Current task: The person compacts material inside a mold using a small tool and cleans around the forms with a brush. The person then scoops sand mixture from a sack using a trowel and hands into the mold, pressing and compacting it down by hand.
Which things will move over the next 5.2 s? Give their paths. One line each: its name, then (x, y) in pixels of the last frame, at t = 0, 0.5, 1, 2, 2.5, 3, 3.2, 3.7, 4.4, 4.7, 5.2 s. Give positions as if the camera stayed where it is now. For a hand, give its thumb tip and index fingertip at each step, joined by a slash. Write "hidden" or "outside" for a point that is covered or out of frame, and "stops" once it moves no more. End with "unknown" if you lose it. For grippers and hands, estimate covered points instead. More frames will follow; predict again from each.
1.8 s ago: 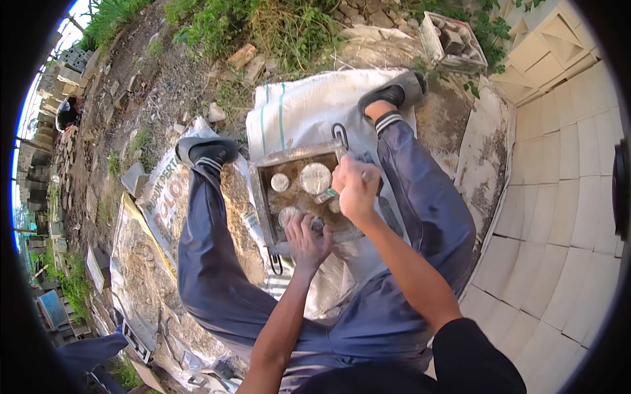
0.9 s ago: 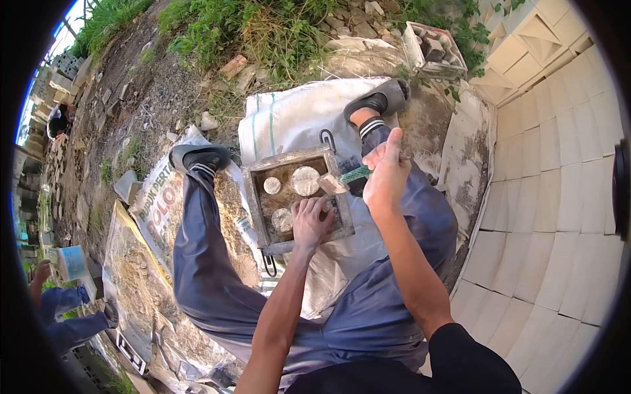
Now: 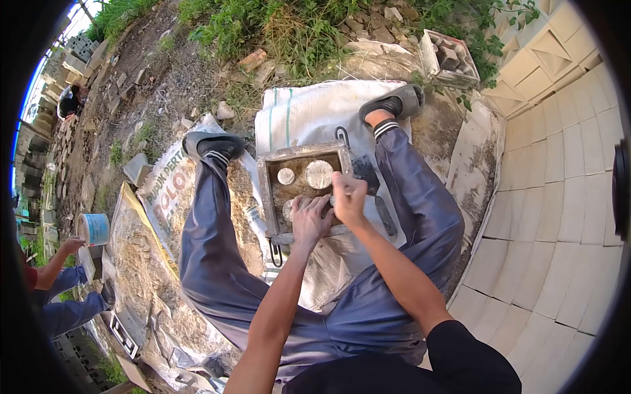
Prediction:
small green-handled hammer: (335, 198) (342, 198) (363, 188) (365, 167) (368, 185) (367, 191) (361, 198) (344, 208) (349, 169) (346, 173) (343, 171)
left hand: (332, 211)/(327, 196) (331, 212)/(330, 195) (331, 209)/(331, 195) (336, 205)/(329, 192) (334, 208)/(324, 201) (336, 210)/(325, 198) (335, 205)/(322, 197) (332, 225)/(338, 222) (322, 206)/(315, 199) (324, 209)/(320, 201) (305, 198)/(299, 198)
right hand: (336, 174)/(341, 193) (344, 175)/(344, 197) (357, 169)/(356, 187) (357, 146)/(361, 164) (362, 166)/(360, 187) (362, 174)/(362, 195) (357, 178)/(358, 197) (357, 187)/(355, 208) (363, 139)/(354, 160) (366, 146)/(357, 160) (372, 150)/(359, 164)

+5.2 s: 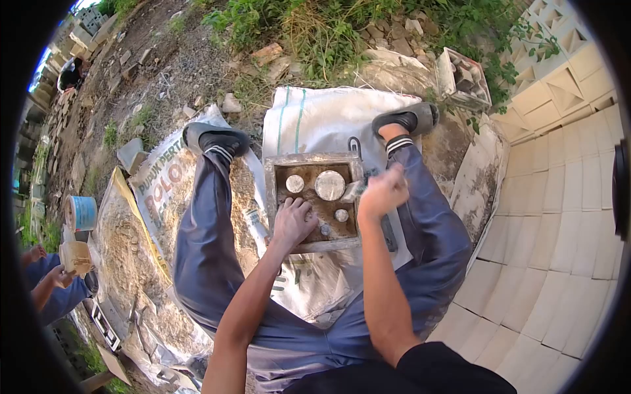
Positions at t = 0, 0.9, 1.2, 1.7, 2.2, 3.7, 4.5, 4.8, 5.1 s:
small green-handled hammer: (361, 187) (315, 205) (325, 210) (324, 208) (323, 202) (300, 198) (314, 227) (373, 217) (391, 232)
left hand: (313, 209)/(307, 208) (290, 207)/(282, 194) (292, 205)/(283, 191) (290, 203)/(279, 185) (264, 196)/(260, 188) (264, 194)/(273, 199) (268, 192)/(272, 195) (329, 234)/(326, 220) (333, 238)/(329, 224)
right hand: (393, 170)/(378, 182) (314, 180)/(323, 205) (308, 192)/(323, 207) (343, 195)/(346, 212) (335, 183)/(339, 201) (308, 166)/(314, 189) (321, 197)/(332, 215) (426, 185)/(413, 211) (444, 208)/(427, 230)

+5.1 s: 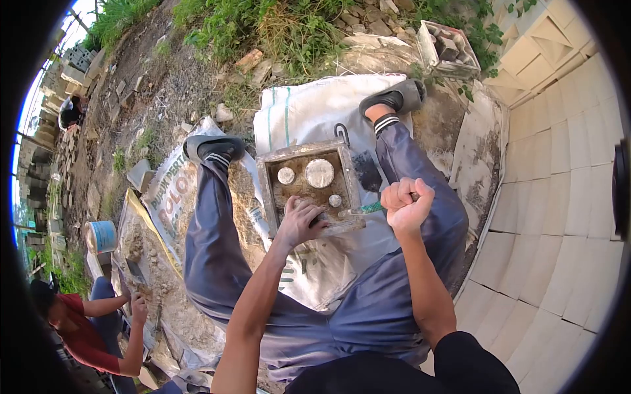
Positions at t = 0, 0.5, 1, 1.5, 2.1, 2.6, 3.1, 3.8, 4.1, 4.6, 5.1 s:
small green-handled hammer: (371, 208) (352, 220) (318, 221) (313, 227) (307, 224) (295, 227) (299, 223) (359, 222) (350, 202) (336, 205) (337, 203)
left hand: (327, 223)/(322, 210) (321, 220)/(317, 210) (314, 218)/(312, 212) (311, 214)/(310, 210) (290, 207)/(295, 197) (246, 192)/(252, 187) (264, 209)/(264, 207) (320, 230)/(321, 226) (353, 215)/(342, 193) (347, 203)/(340, 206) (355, 201)/(344, 206)
right hand: (422, 177)/(410, 202) (377, 198)/(380, 219) (333, 204)/(340, 223) (329, 216)/(334, 232) (320, 209)/(328, 228) (307, 210)/(315, 230) (313, 194)/(323, 217) (373, 182)/(372, 207) (407, 167)/(361, 157) (413, 165)/(368, 145) (407, 163)/(354, 150)

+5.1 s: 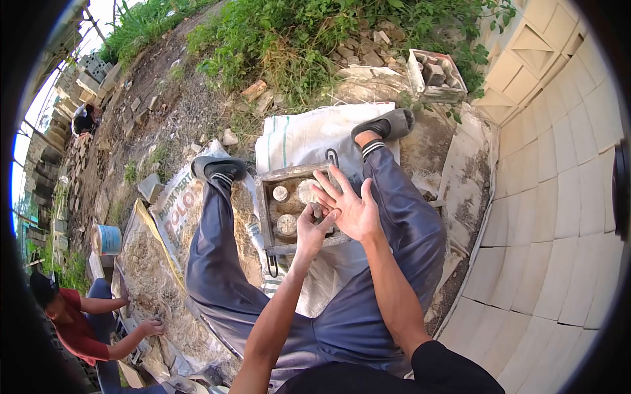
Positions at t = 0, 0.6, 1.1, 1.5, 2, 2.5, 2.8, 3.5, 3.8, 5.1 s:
small green-handled hammer: (319, 214) (319, 213) (320, 213) (320, 213) (318, 216) (323, 221) (315, 229) (308, 235) (310, 230) (312, 227)
left hand: (335, 212)/(325, 216) (328, 216)/(321, 213) (329, 226)/(329, 213) (328, 228)/(332, 214) (322, 222)/(312, 211) (300, 247)/(280, 222) (306, 250)/(279, 219) stops
right hand: (376, 176)/(332, 166) (376, 178)/(338, 164) (376, 177)/(332, 165) (372, 176)/(327, 170) (316, 197)/(302, 194) (322, 213)/(325, 205) (314, 223)/(316, 218) (308, 231)/(307, 229) (312, 226)/(312, 225) (306, 231)/(308, 226)

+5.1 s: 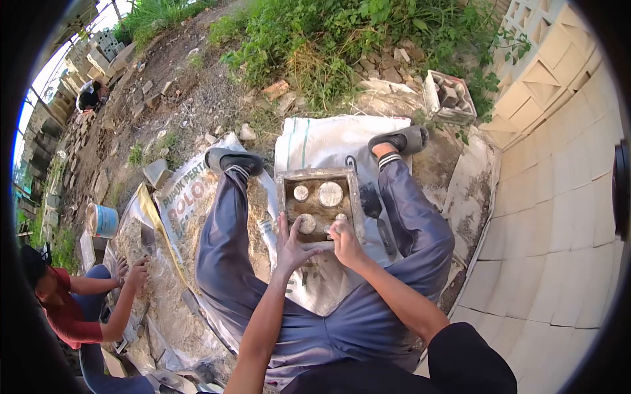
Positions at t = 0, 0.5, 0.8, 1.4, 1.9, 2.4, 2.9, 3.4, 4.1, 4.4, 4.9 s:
small green-handled hammer: (336, 227) (337, 224) (337, 224) (337, 224) (337, 224) (337, 224) (337, 224) (336, 225) (339, 229) (329, 230) (310, 227)
right hand: (330, 230)/(332, 225) (385, 194)/(340, 200) (371, 205)/(342, 199) (362, 211)/(339, 202) (355, 214)/(338, 208) (356, 227)/(349, 191) (359, 225)/(351, 190) (333, 229)/(328, 216) (337, 228)/(337, 224) (326, 232)/(328, 228) (300, 228)/(304, 223)

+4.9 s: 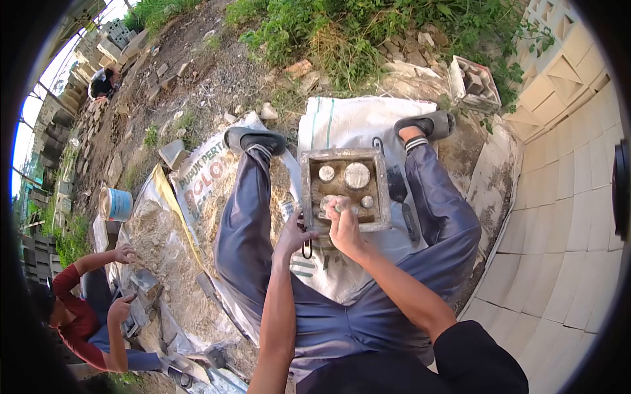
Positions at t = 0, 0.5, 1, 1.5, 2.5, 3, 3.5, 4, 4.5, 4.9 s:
small green-handled hammer: (338, 209) (347, 204) (372, 196) (381, 192) (335, 196) (325, 204) (356, 213) (375, 211) (381, 204) (372, 208)
left hand: (319, 234)/(303, 208) (276, 196)/(296, 187) (287, 198)/(308, 187) (338, 233)/(336, 203) (323, 235)/(301, 198) stops
right hand: (328, 210)/(332, 205) (339, 207)/(343, 197) (370, 195)/(372, 192) (374, 193)/(375, 191) (330, 201)/(335, 198) (314, 201)/(321, 194) (349, 205)/(353, 199) (370, 201)/(374, 197) (382, 191)/(382, 193) (376, 198)/(377, 198)

